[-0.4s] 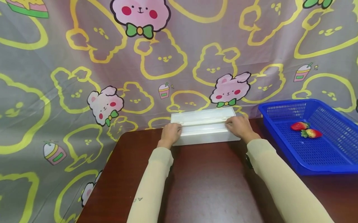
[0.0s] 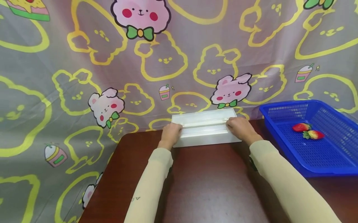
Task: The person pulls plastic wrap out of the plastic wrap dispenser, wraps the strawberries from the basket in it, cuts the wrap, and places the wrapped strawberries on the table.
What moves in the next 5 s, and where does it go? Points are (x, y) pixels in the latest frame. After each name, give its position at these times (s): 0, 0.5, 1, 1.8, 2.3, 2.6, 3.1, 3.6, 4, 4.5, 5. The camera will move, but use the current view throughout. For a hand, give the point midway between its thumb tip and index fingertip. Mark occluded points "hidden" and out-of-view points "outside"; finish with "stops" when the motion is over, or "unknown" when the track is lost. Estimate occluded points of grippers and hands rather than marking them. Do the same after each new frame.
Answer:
left hand: (179, 131) (177, 129) (176, 131) (174, 132) (173, 133) (173, 134) (173, 135) (172, 136) (171, 138) (169, 140) (170, 141)
right hand: (229, 127) (233, 124) (235, 125) (238, 128) (239, 127) (239, 128) (243, 127) (244, 127) (245, 128) (247, 128) (249, 129)

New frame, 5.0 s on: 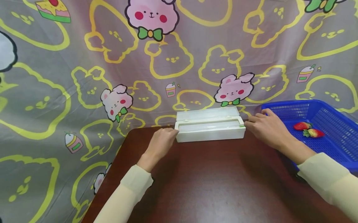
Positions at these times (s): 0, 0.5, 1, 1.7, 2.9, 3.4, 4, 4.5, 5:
clear plastic wrap sheet: (210, 127) (210, 128) (211, 131) (212, 135) (215, 145) (214, 151) (214, 155) stops
left hand: (175, 135) (175, 137) (175, 140) (174, 148) (175, 161) (176, 169) (181, 177) (182, 182) (183, 182)
right hand: (249, 125) (250, 130) (253, 137) (256, 144) (262, 161) (256, 170) (254, 177) stops

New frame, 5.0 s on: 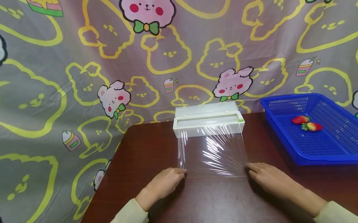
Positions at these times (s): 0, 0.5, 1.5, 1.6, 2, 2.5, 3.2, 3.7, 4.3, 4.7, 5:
right hand: (251, 174) (252, 173) (254, 179) (253, 178) (251, 177) (252, 176) (254, 176) (260, 179) (262, 179) stops

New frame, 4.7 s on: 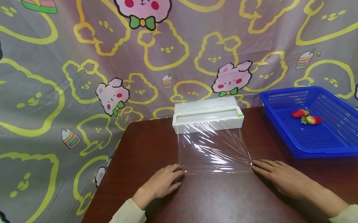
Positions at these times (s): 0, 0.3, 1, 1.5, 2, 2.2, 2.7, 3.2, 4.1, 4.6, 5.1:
left hand: (183, 179) (183, 179) (183, 179) (189, 160) (195, 149) (196, 148) (196, 147) (196, 147) (189, 125) stops
right hand: (262, 173) (262, 174) (254, 169) (236, 153) (227, 145) (227, 144) (227, 143) (227, 142) (225, 137) (240, 117) (281, 100)

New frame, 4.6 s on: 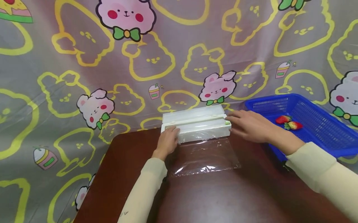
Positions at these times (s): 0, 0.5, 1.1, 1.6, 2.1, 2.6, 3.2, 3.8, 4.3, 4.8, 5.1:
red strawberry: (283, 120) (283, 120) (283, 120) (280, 114) (278, 110) (265, 108) (231, 130) (209, 153) (208, 157) (204, 158) (202, 156)
left hand: (178, 133) (177, 133) (177, 134) (177, 134) (178, 134) (177, 134) (185, 140) (206, 153) (207, 160) (201, 159) (199, 159)
right hand: (228, 125) (265, 106) unknown

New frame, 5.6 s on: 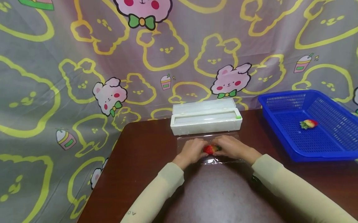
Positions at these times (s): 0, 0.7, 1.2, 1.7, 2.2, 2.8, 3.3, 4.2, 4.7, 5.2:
left hand: (207, 152) (204, 150) (185, 163) (180, 165) (180, 163) (181, 160) (181, 161) (182, 156) stops
right hand: (212, 151) (214, 149) (240, 159) (245, 161) (246, 159) (246, 157) (246, 156) (245, 152) stops

